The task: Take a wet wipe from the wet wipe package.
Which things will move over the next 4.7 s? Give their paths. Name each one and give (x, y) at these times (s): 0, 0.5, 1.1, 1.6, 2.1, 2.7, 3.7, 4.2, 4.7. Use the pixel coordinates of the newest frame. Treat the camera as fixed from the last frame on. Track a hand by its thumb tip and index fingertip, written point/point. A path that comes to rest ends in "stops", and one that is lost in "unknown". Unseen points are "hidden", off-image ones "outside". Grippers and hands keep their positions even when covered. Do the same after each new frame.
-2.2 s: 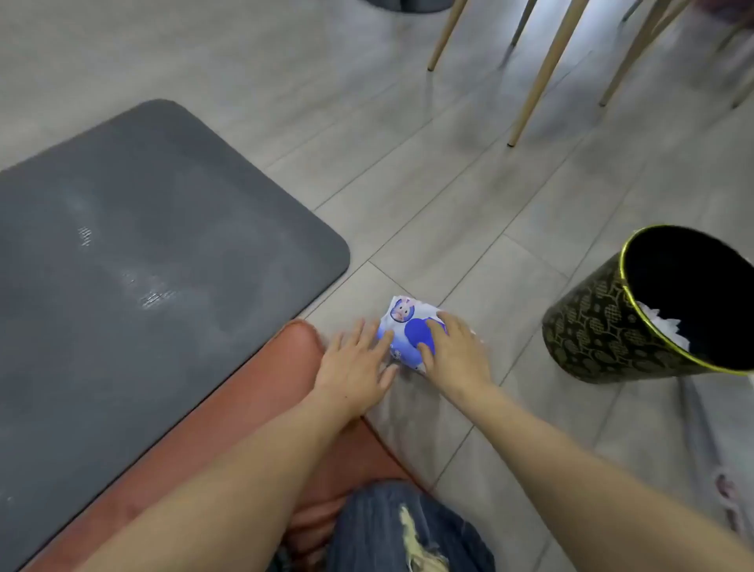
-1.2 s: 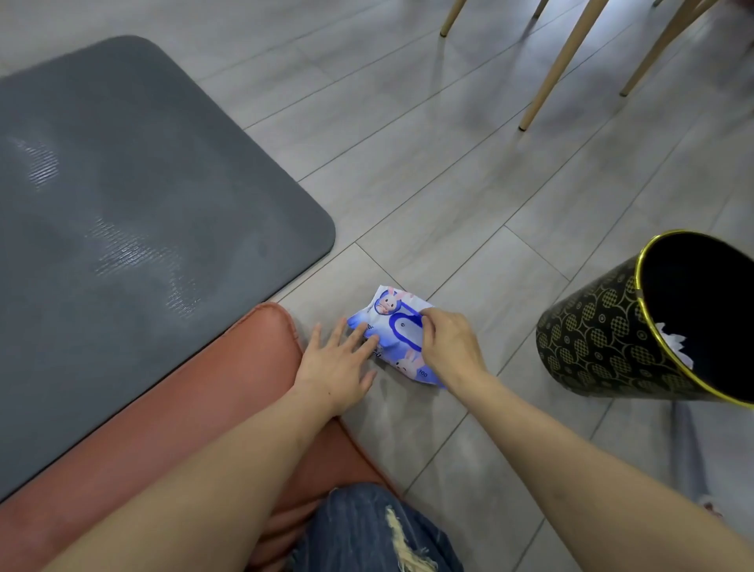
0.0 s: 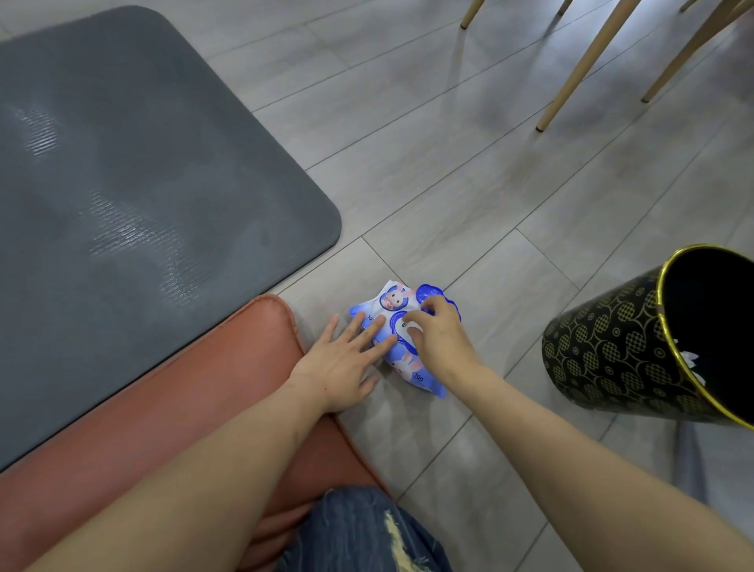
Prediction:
white wet wipe: hidden hidden hidden hidden hidden hidden (425, 391) (452, 365) (410, 399)
left hand: (376, 371)/(393, 331) (377, 376)/(394, 336) (378, 378)/(394, 338) (377, 377)/(395, 338) (376, 378)/(395, 338) (374, 378)/(395, 340) (372, 375)/(390, 337) (369, 367)/(382, 333) (344, 371)/(361, 339)
right hand: (413, 326)/(409, 324) (418, 334)/(414, 324) (423, 335)/(424, 335) (422, 329)/(425, 334) (424, 332)/(430, 336) (425, 327)/(424, 336) (431, 354)/(410, 326) (462, 324)/(458, 307) (416, 361)/(397, 340)

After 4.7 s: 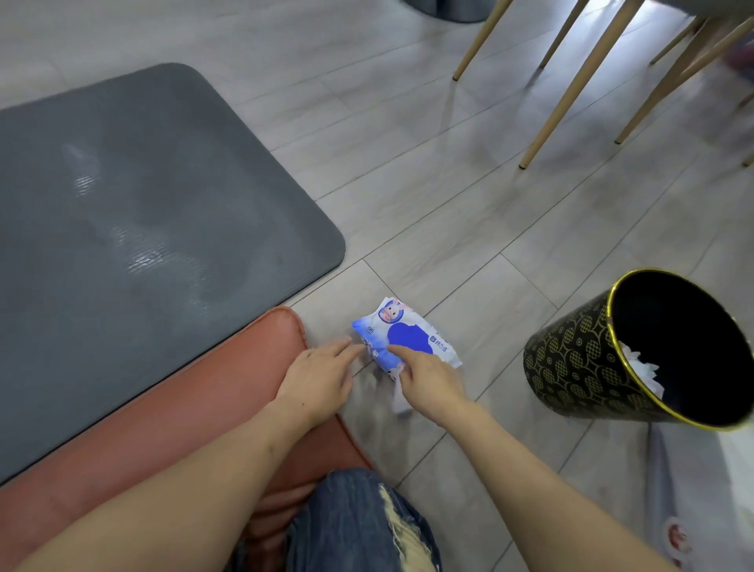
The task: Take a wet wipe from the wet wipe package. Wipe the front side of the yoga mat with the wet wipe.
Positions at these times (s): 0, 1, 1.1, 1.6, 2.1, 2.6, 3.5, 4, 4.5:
blue and white wet wipe package: (408, 340) (361, 433) (361, 433) hidden hidden hidden hidden hidden hidden
white wet wipe: (402, 397) (6, 446) outside outside (47, 138) (78, 82) (70, 93) (66, 120) (66, 121)
left hand: (345, 372)/(360, 346) outside outside outside (7, 179)/(9, 174) (16, 140)/(16, 133) stops
right hand: (407, 364)/(391, 346) (21, 425)/(29, 371) outside/(13, 336) outside/(1, 190) (56, 123)/(43, 119) (87, 71)/(76, 65) (79, 80)/(80, 80) (67, 122)/(73, 115) (77, 120)/(74, 119)

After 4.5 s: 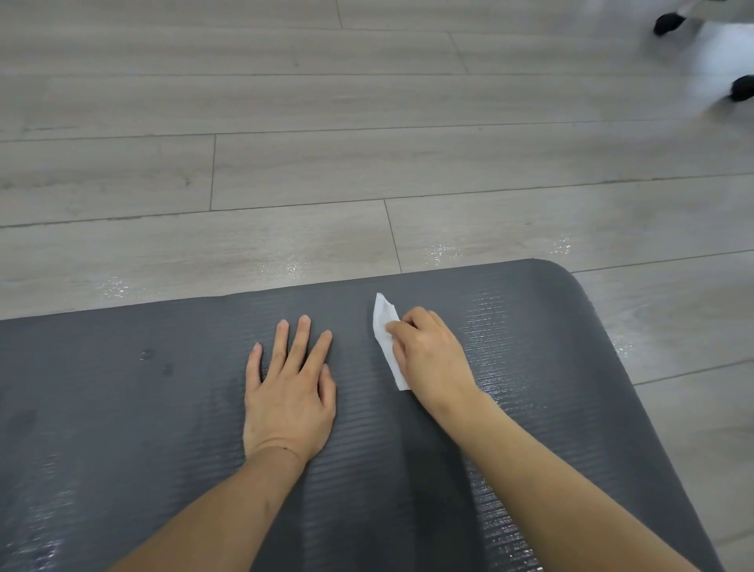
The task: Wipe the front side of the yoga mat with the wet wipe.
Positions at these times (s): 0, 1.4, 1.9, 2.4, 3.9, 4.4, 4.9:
white wet wipe: (388, 337) (551, 274) (548, 264) (552, 263) (425, 319) (405, 332) (404, 275)
right hand: (404, 340)/(402, 340) (555, 286)/(549, 278) (549, 272)/(548, 270) (547, 274)/(548, 277) (431, 337)/(423, 332) (415, 354)/(403, 344) (407, 301)/(402, 293)

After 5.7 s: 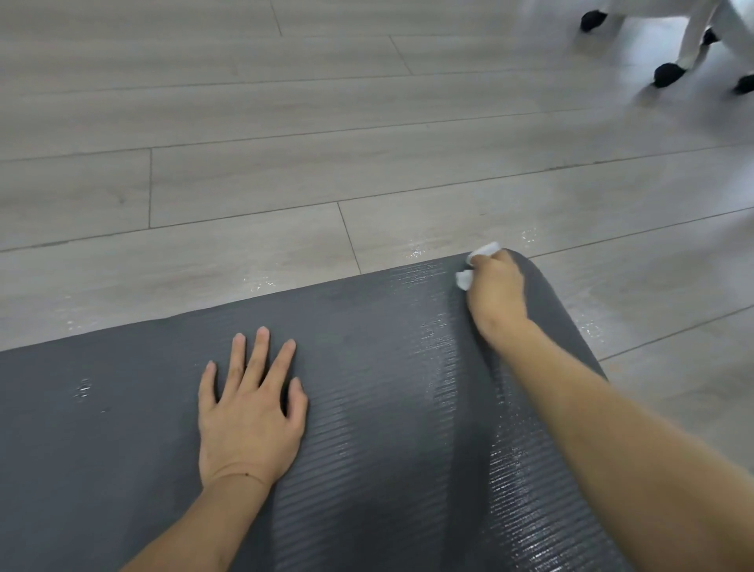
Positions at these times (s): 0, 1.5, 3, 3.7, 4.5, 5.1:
white wet wipe: (475, 262) (536, 298) (552, 338) (430, 399) (552, 380) (471, 354)
right hand: (474, 272)/(473, 269) (532, 311)/(529, 305) (553, 342)/(549, 341) (443, 409)/(432, 401) (566, 401)/(551, 373) (469, 362)/(461, 360)

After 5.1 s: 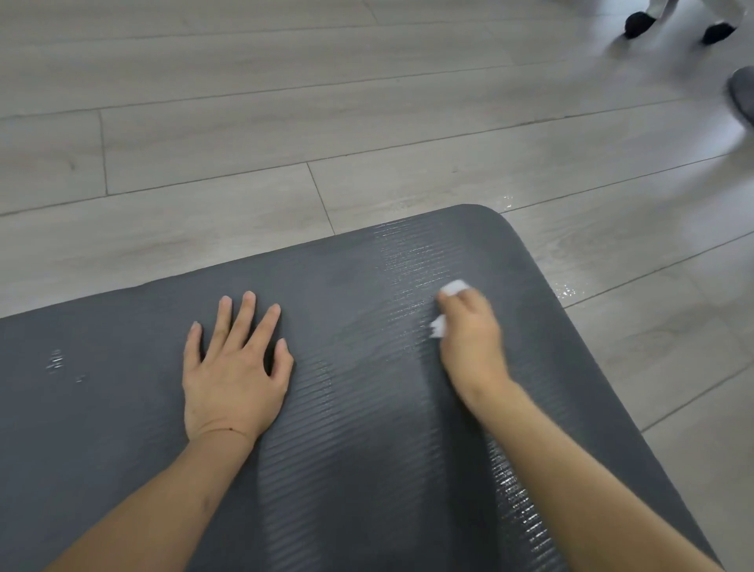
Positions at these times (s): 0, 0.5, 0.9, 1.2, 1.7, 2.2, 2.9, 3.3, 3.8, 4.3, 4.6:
white wet wipe: (445, 305) (357, 260) (321, 254) (366, 404) (394, 384) (420, 351) (439, 306) (498, 352) (519, 317) (500, 241) (493, 302)
right hand: (444, 314)/(436, 312) (358, 265)/(355, 269) (310, 259)/(326, 275) (393, 406)/(364, 407) (419, 380)/(394, 388) (436, 348)/(420, 347) (443, 291)/(453, 309) (514, 349)/(498, 350) (539, 316)/(526, 318) (528, 255)/(513, 254) (510, 317)/(501, 312)

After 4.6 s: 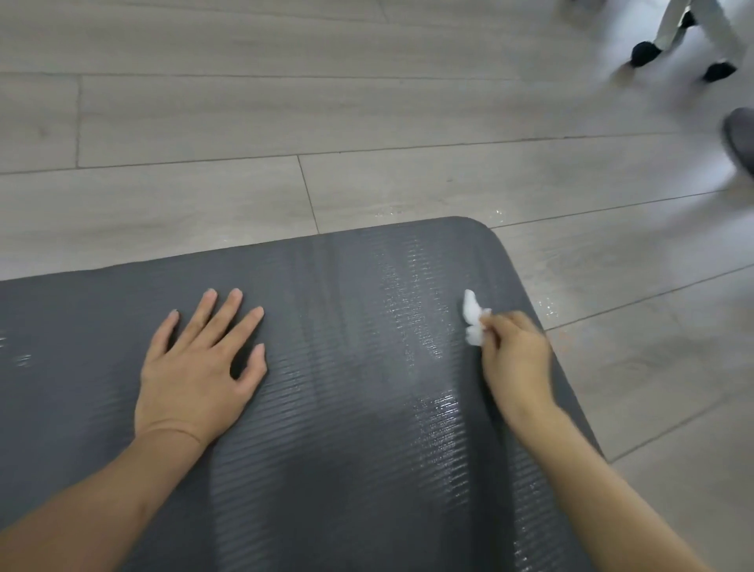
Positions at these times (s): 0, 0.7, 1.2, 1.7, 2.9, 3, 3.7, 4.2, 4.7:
white wet wipe: (474, 318) (392, 397) (392, 394) (459, 365) (482, 351) (343, 412) (503, 367) (451, 405) (425, 423)
left hand: (255, 346)/(249, 309) (265, 352)/(260, 343) (288, 530)/(260, 464) (274, 528)/(264, 462) (273, 522)/(262, 462) (273, 522)/(262, 463) (275, 521)/(261, 461) (272, 526)/(262, 462) (267, 531)/(263, 461)
right hand: (489, 336)/(481, 330) (398, 410)/(399, 427) (424, 430)/(407, 422) (482, 385)/(471, 383) (485, 374)/(478, 372) (362, 440)/(356, 436) (510, 391)/(502, 391) (462, 423)/(464, 420) (448, 450)/(432, 432)

